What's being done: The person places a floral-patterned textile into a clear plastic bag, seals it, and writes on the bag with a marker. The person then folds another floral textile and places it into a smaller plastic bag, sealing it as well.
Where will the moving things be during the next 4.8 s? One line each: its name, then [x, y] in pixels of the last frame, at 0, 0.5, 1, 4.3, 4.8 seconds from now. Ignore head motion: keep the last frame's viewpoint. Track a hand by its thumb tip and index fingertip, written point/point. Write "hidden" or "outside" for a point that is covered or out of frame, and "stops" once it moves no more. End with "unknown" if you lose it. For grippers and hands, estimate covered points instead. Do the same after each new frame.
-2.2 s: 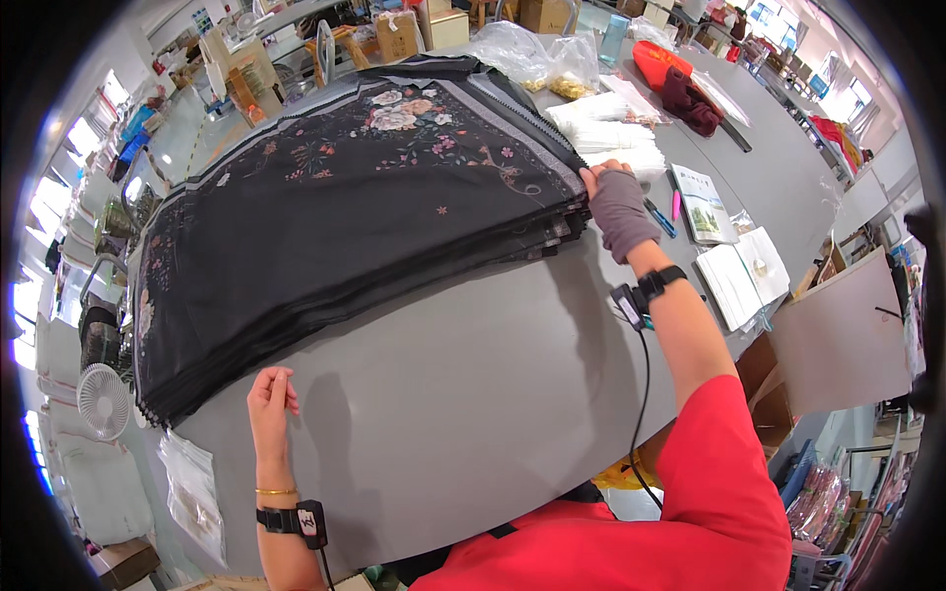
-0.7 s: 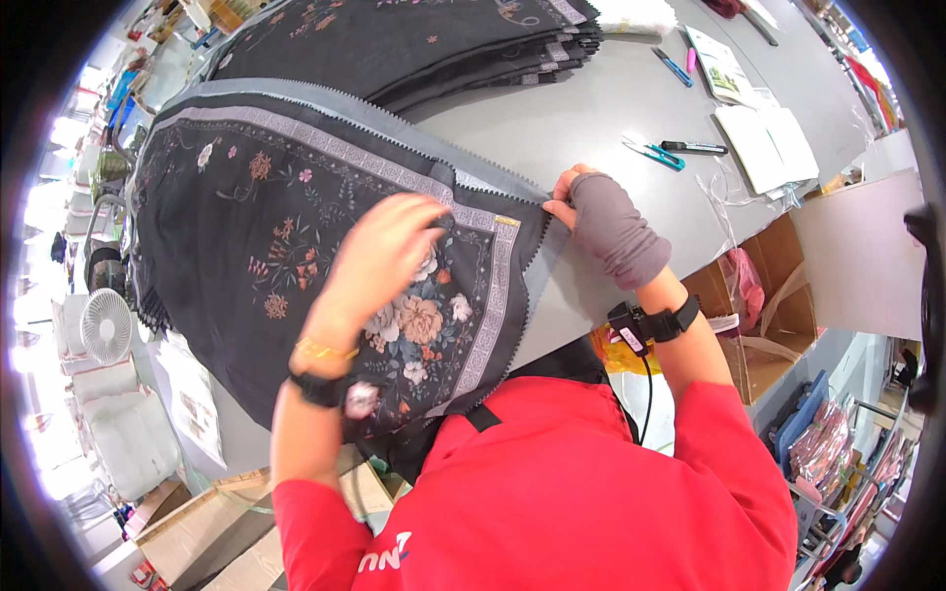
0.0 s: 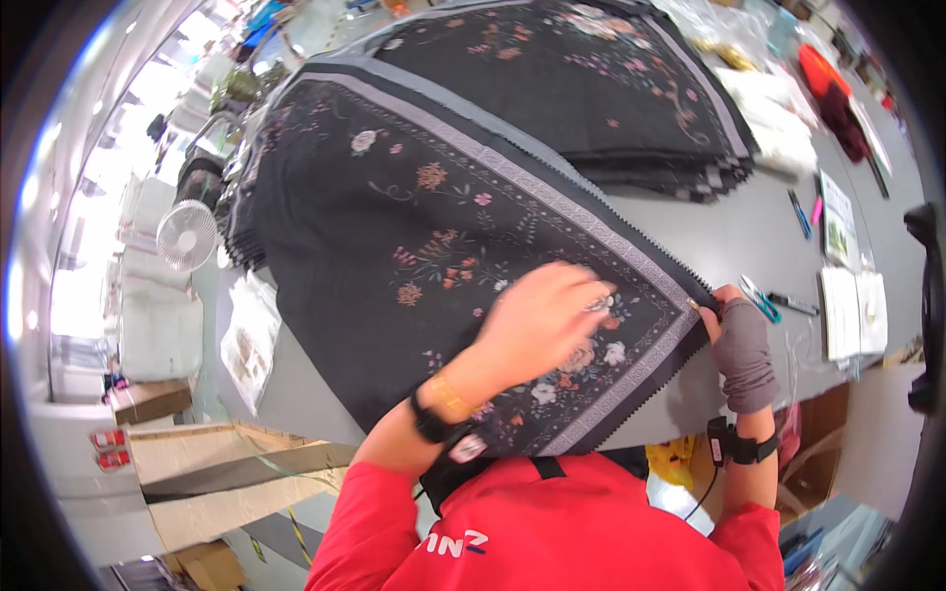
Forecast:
black floral scarf: [436, 259] [409, 246] [384, 240] [325, 135] [387, 171]
left hand: [584, 316]/[593, 295] [290, 337]/[289, 332] [285, 311]/[289, 300] unknown
right hand: [695, 301]/[708, 293] [432, 108]/[460, 95] [428, 70]/[448, 66] [819, 192]/[817, 160] [815, 186]/[814, 159]

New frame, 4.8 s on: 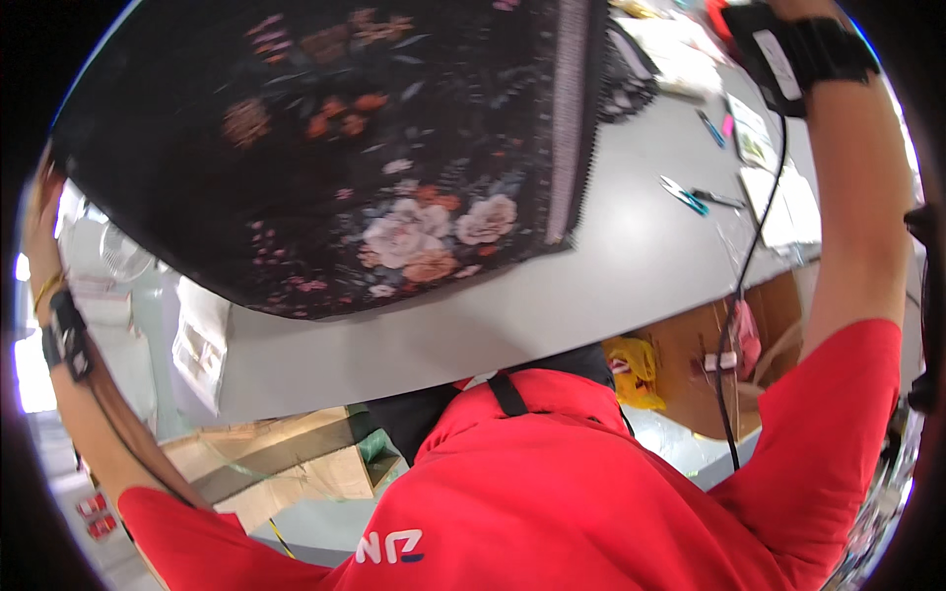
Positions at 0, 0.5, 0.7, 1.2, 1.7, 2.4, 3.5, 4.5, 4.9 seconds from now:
black floral scarf: [325, 133] [342, 75] [185, 530] [441, 333] [417, 299] [411, 247] [389, 236] [399, 241] [418, 267]
right hand: [715, 94]/[711, 74] [800, 109]/[805, 81] [859, 283]/[889, 262] [639, 381]/[646, 378] [588, 275]/[590, 251] [557, 172]/[581, 168] [362, 250]/[372, 219] [470, 266]/[454, 240] [451, 241]/[435, 214]

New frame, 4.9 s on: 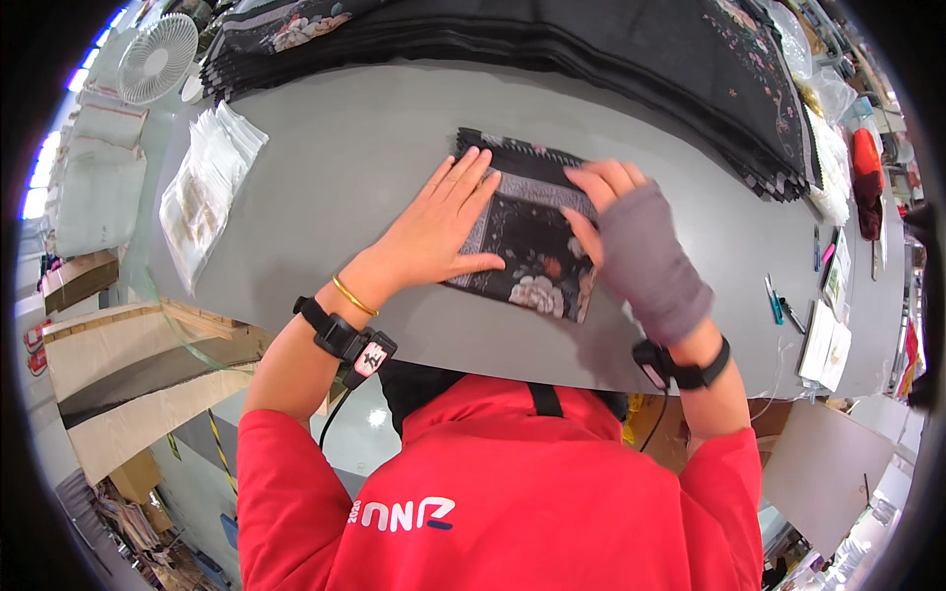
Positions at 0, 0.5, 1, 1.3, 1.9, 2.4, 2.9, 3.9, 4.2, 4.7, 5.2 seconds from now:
black floral scarf: [520, 225] [510, 230] [517, 231] [521, 221] [544, 213] [530, 207] [530, 207] [555, 265] [524, 294] [481, 262] [503, 257]
clear plastic bag: [207, 192] [207, 192] [207, 192] [207, 192] [216, 180] [197, 180] [395, 365] [423, 223] [466, 217] [427, 213] [469, 197]
left hand: [497, 252]/[491, 167] [460, 271]/[442, 228] [482, 262]/[476, 201] [514, 266]/[506, 191] [228, 173]/[225, 179] [219, 223]/[222, 202] [331, 383]/[338, 381] [463, 269]/[456, 233] [467, 279]/[478, 230] [432, 307]/[458, 266] [488, 401]/[503, 362]
right hand: [578, 218]/[576, 178] [503, 153]/[518, 151] [535, 214]/[545, 163] [534, 220]/[535, 166] [500, 227]/[491, 162] [390, 250]/[367, 207] [471, 352]/[473, 347] [512, 262]/[495, 212] [488, 292]/[467, 246] [487, 329]/[458, 251] [535, 317]/[515, 253]

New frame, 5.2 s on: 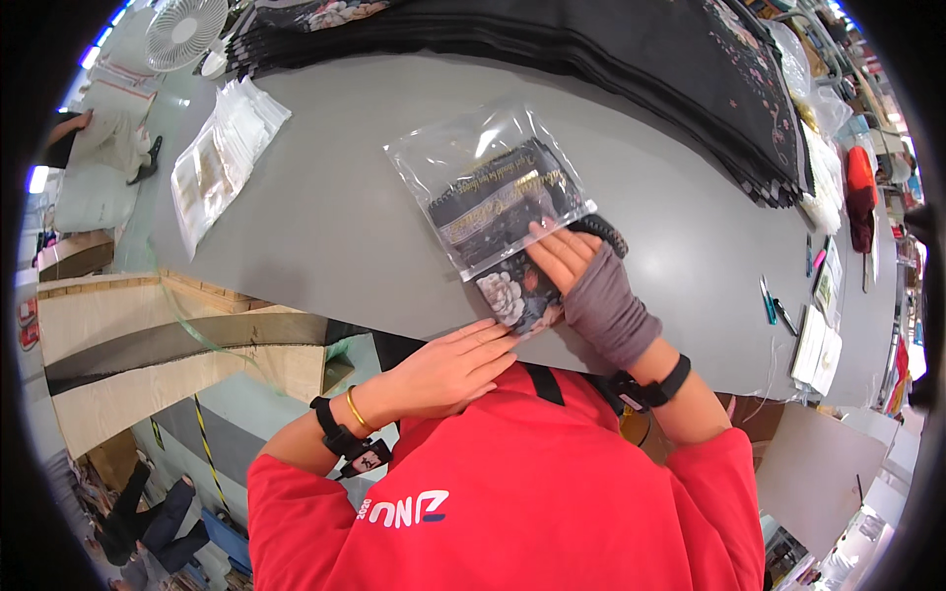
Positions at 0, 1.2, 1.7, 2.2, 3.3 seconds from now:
black floral scarf: [520, 239] [502, 201] [595, 270] [593, 244] [635, 248]
clear plastic bag: [488, 185] [502, 196] [423, 174] [336, 176] [336, 176]
left hand: [493, 387]/[510, 347] [459, 168]/[468, 145] [368, 165]/[363, 133] [483, 280]/[492, 231] [513, 277]/[550, 226]
right hand: [543, 305]/[528, 241] [483, 279]/[462, 211] [639, 325]/[612, 276] [542, 290]/[536, 246] [620, 242]/[635, 245]

